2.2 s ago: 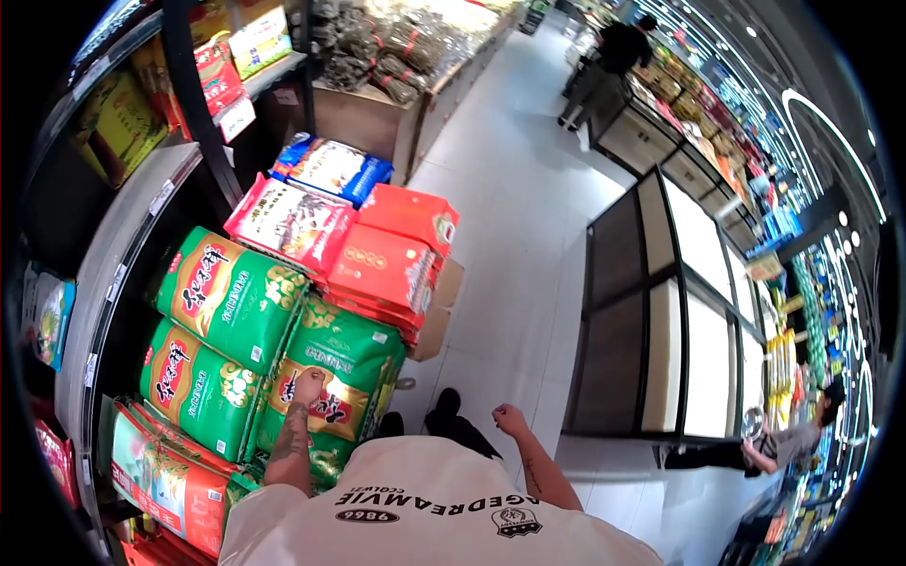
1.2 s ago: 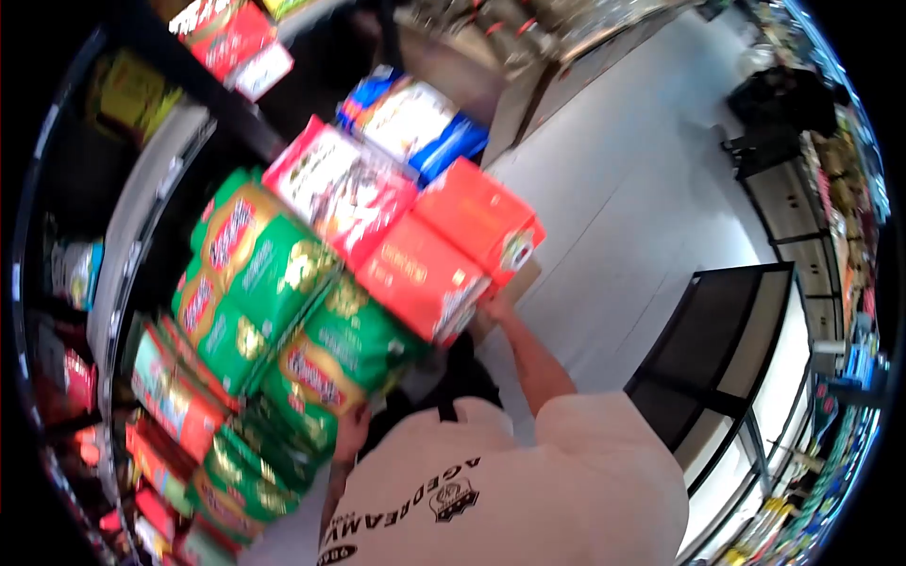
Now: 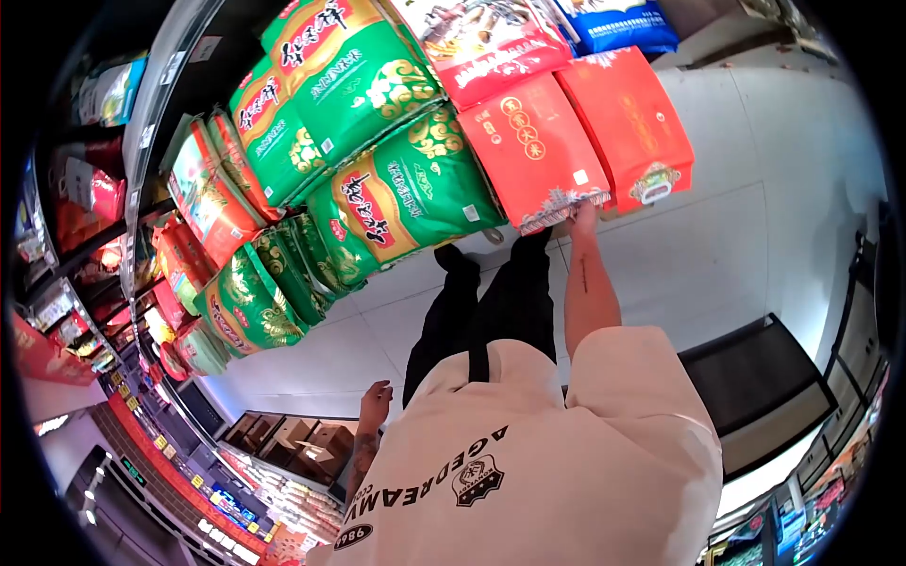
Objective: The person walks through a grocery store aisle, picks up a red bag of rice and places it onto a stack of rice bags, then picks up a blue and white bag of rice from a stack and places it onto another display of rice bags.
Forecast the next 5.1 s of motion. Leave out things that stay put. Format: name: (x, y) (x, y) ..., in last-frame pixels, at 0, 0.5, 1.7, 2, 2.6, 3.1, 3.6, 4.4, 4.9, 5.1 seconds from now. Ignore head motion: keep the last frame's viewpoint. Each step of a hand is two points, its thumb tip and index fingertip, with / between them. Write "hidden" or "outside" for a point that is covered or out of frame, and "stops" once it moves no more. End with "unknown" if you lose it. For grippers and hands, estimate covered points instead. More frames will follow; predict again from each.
red rice bag with white handle: (626, 125) (627, 123) (398, 328) (318, 441) (287, 443) (265, 434) (252, 418) (234, 428) (224, 426) (224, 426)
left hand: (389, 389)/(388, 382) (383, 383)/(382, 377) (376, 364)/(381, 356) (356, 393)/(367, 380) (331, 465)/(328, 450) (293, 462)/(290, 449) (270, 447)/(267, 437) (256, 447)/(254, 441) (239, 441)/(237, 435) (240, 440)/(238, 434)
right hand: (579, 196)/(581, 190) (673, 191)/(662, 188) (361, 359)/(368, 358) (282, 472)/(288, 473) (242, 448)/(242, 447) (232, 427)/(233, 423) (221, 416)/(223, 414) (215, 420)/(215, 416) (207, 424)/(207, 422) (208, 424)/(208, 422)

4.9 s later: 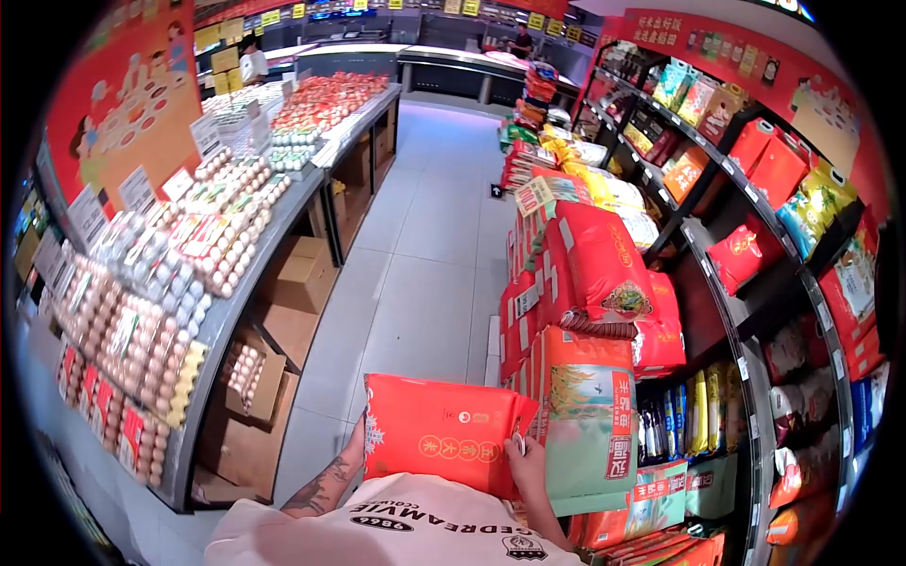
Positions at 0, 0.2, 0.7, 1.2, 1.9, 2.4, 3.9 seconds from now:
red rice bag with white handle: (446, 434) (438, 404) (416, 298) (456, 242) (453, 186) (457, 158) (469, 111)
left hand: (369, 410)/(388, 413) (367, 373)/(384, 377) (367, 289)/(378, 287) (412, 193)/(423, 200) (426, 144)/(432, 151) (435, 123)/(440, 129) (457, 88)/(460, 93)
right hand: (509, 443)/(515, 453) (497, 395)/(502, 406) (476, 245)/(484, 254) (490, 195)/(495, 201) (484, 150)/(487, 155) (484, 123)/(487, 127) (488, 86)/(490, 89)

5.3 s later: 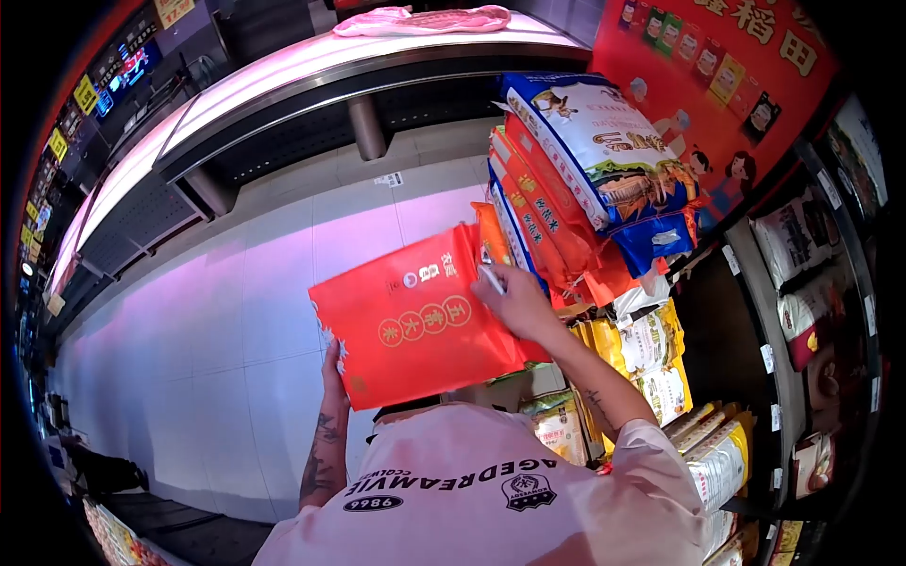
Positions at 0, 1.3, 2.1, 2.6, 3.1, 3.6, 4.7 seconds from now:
red rice bag with white handle: (422, 318) (609, 124) (607, 121) (607, 121) hidden hidden hidden
left hand: (332, 341)/(350, 332) (559, 42)/(572, 50) (439, 321)/(435, 314) (500, 373)/(499, 366) (632, 523)/(629, 520) (562, 541)/(564, 530) outside
right hand: (478, 288)/(491, 290) (683, 194)/(674, 195) (526, 470)/(522, 469) (536, 552)/(532, 549) (403, 564)/(400, 560) outside outside

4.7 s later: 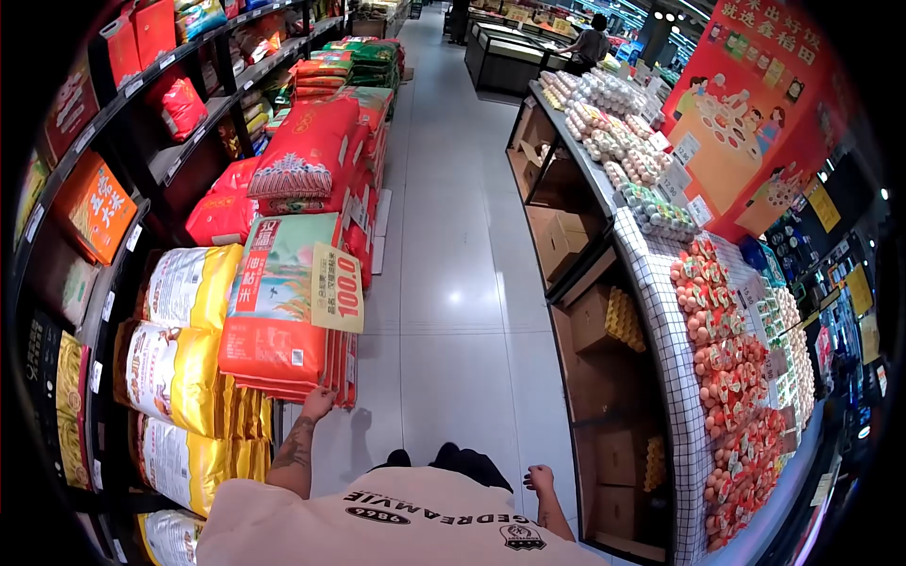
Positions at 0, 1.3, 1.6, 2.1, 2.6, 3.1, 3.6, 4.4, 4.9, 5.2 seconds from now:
left hand: (333, 393)/(333, 399) (390, 218)/(388, 226) (384, 185)/(381, 192) (402, 166)/(400, 173) (396, 140)/(392, 144) (400, 91)/(397, 94) (403, 85)/(401, 88) (390, 48)/(387, 46) (395, 45)/(389, 43) (397, 40)/(393, 38)
right hand: (529, 468)/(529, 470) (534, 260)/(532, 265) (513, 227)/(512, 231) (501, 139)/(501, 142) (487, 141)/(487, 144) (464, 108)/(465, 112) (458, 77)/(459, 80) (445, 69)/(446, 71) (452, 52)/(452, 53) (450, 59)/(451, 60)

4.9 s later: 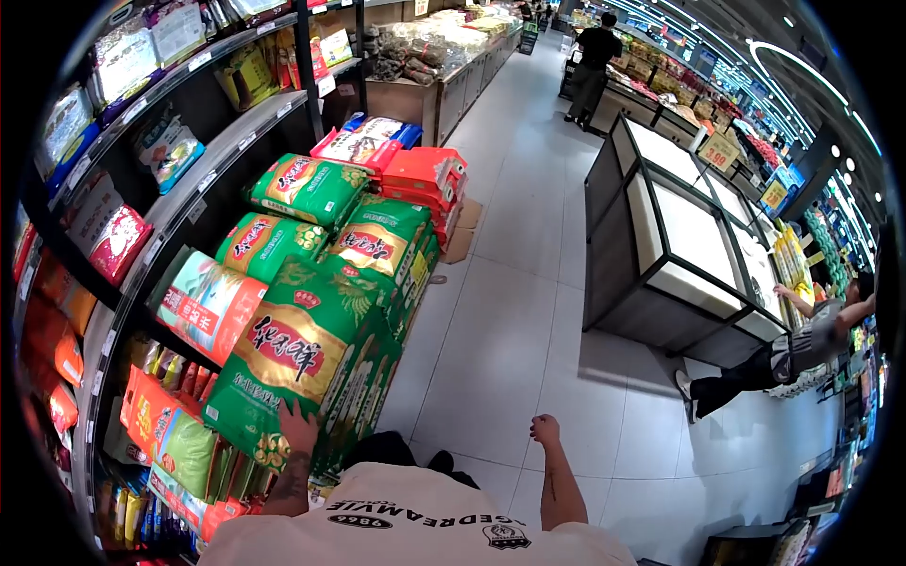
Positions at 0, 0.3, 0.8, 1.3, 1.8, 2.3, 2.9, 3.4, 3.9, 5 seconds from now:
left hand: (310, 417)/(293, 400) (341, 340)/(330, 323) (376, 277)/(371, 279) (367, 266)/(364, 268) (389, 306)/(386, 314) (480, 339)/(482, 344) (403, 425)/(404, 431) (515, 436)/(523, 428) outside outside
right hand: (534, 420)/(534, 422) (522, 425)/(522, 429) (513, 339)/(514, 344) (495, 275)/(498, 280) (449, 202)/(452, 207) (403, 240)/(407, 240) (308, 312)/(317, 313) (284, 347)/(297, 337) (246, 436)/(256, 432) outside

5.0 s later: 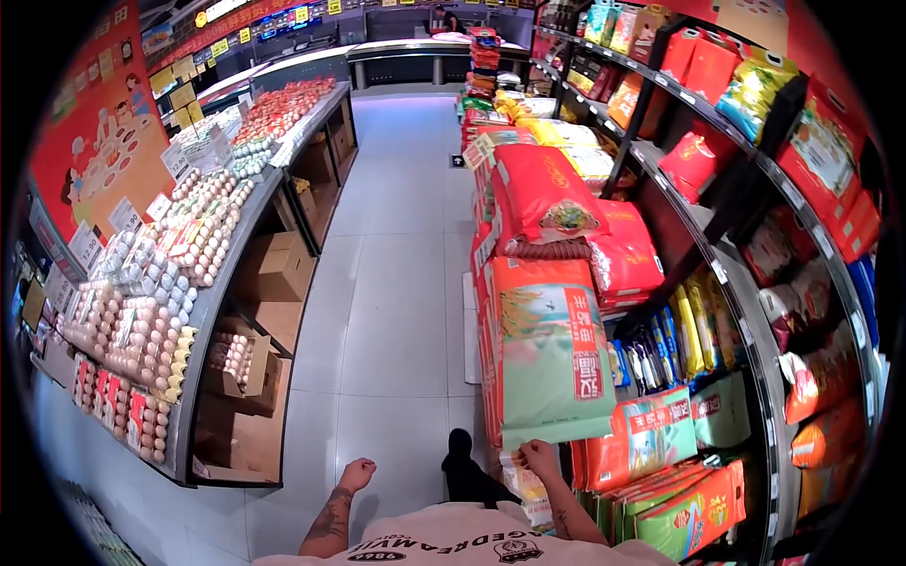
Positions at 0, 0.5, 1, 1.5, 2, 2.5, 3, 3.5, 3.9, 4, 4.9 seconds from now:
left hand: (374, 466)/(372, 465) (336, 411)/(340, 418) (362, 305)/(359, 312) (360, 204)/(360, 209) (366, 203)/(365, 210) (378, 160)/(375, 166) (379, 134)/(378, 138) (394, 120)/(393, 124) (392, 116)/(391, 119) (390, 112)/(389, 113) (404, 92)/(403, 95)
right hand: (524, 445)/(521, 453) (487, 292)/(490, 294) (480, 244)/(482, 248) (469, 178)/(469, 181) (452, 18)/(448, 16) (426, 24)/(422, 23) (435, 31)/(431, 31) (440, 30)/(436, 31) (429, 28)/(425, 29) (428, 27)/(424, 28) (446, 21)/(443, 22)

